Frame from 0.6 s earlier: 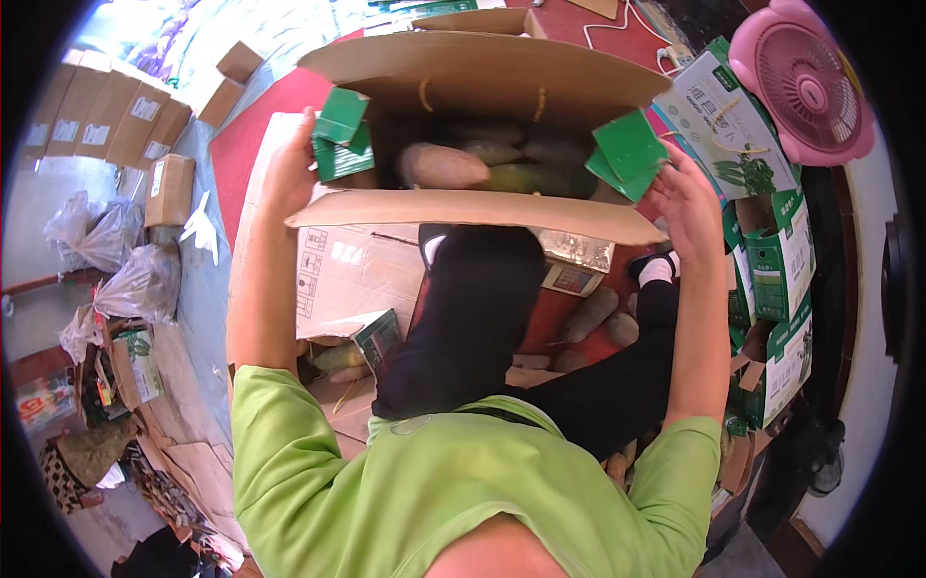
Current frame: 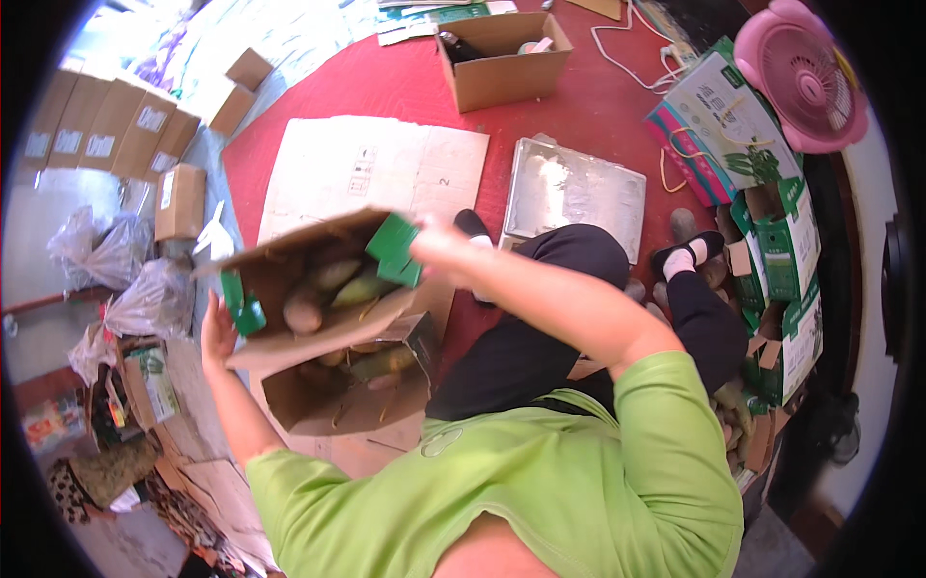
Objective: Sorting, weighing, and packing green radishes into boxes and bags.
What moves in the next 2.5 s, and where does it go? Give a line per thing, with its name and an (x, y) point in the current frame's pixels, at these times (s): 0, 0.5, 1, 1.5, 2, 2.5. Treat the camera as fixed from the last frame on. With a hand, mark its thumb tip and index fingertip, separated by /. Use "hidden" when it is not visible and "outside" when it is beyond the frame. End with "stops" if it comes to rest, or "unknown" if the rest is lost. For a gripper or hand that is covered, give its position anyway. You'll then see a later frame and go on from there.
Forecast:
open cardboard box with green flaps, filled with radishes: (321, 289) (312, 323) (382, 313) (382, 313) hidden hidden
left hand: (210, 292)/(235, 289) (225, 329)/(238, 331) (229, 235)/(228, 229) (518, 173)/(528, 161) (628, 225)/(634, 212) (609, 220)/(613, 204)
right hand: (407, 237)/(410, 227) (381, 298)/(379, 288) (436, 206)/(422, 190) (737, 229)/(732, 215) (736, 287)/(736, 282) (747, 229)/(756, 232)

